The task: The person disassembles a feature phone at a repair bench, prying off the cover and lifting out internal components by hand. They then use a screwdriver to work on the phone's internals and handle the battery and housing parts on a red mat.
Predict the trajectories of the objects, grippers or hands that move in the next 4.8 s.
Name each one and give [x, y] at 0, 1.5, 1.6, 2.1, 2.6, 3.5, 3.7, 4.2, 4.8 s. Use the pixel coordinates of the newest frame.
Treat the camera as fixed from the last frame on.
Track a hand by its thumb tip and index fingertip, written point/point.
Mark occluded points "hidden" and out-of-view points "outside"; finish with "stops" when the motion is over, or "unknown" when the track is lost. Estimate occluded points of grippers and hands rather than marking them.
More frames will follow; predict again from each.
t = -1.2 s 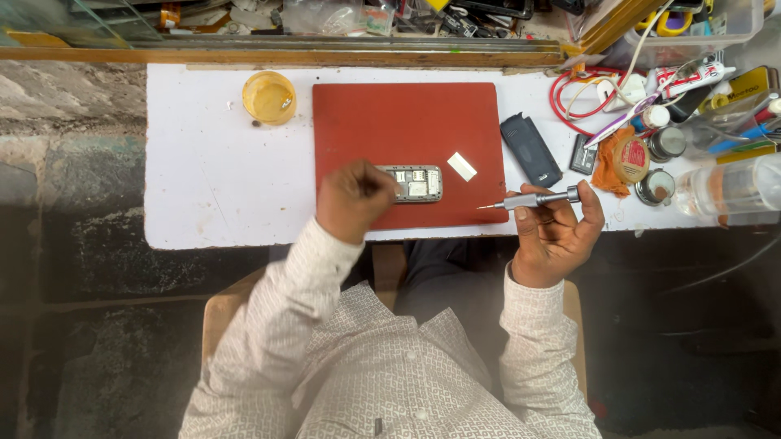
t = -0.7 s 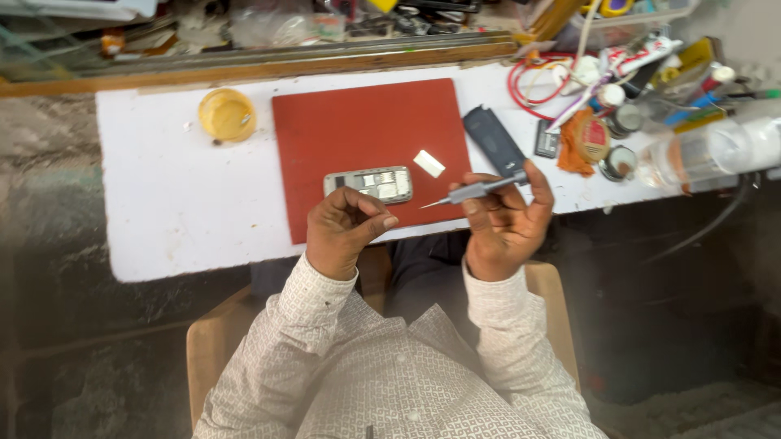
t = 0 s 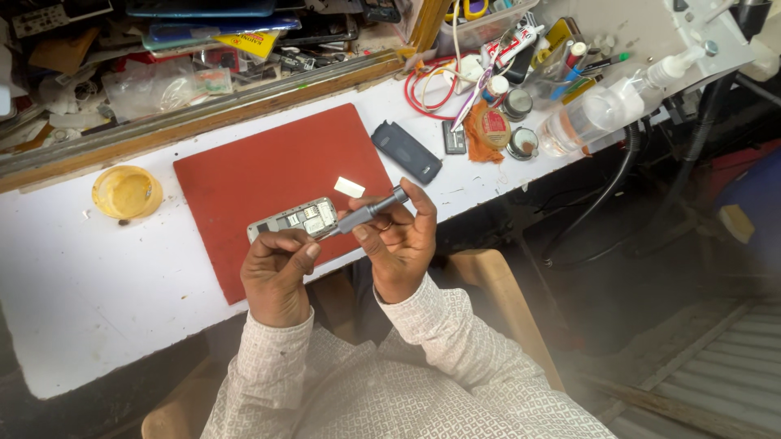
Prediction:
silver precision screwdriver: [364, 215] [351, 211] [337, 217] [297, 235] [286, 240] [285, 235] stops
left hand: [313, 248]/[292, 250] [284, 270]/[256, 261] [289, 271]/[260, 256] [300, 268]/[272, 252] [302, 261]/[268, 223] [303, 258]/[272, 214] stops
right hand: [358, 231]/[402, 181] [349, 226]/[380, 177] [338, 232]/[359, 187] [305, 248]/[297, 214] [299, 249]/[280, 222] [290, 245]/[282, 213] [285, 250]/[275, 216] [286, 254]/[271, 218] [291, 248]/[279, 217]

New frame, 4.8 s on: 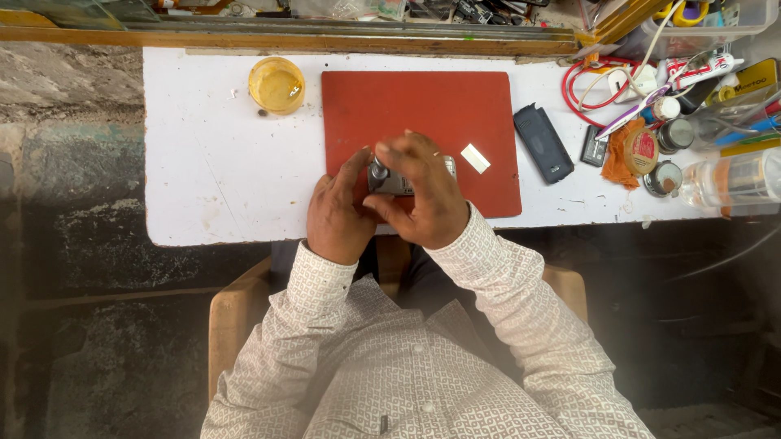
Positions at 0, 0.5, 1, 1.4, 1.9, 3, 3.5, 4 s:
silver precision screwdriver: [378, 173] [369, 175] [563, 157] hidden hidden hidden hidden hidden
left hand: [373, 203]/[366, 149] [376, 195]/[361, 146] [368, 194]/[342, 144] [348, 193]/[325, 146] [338, 192]/[316, 148] [348, 196]/[331, 155] [356, 197]/[339, 155] [344, 192]/[341, 182]
right hand: [375, 191]/[384, 156] [365, 198]/[371, 162] [542, 174]/[637, 135] outside [755, 155]/outside [520, 230]/[531, 212] [641, 188]/[653, 178] [757, 182]/[765, 179]

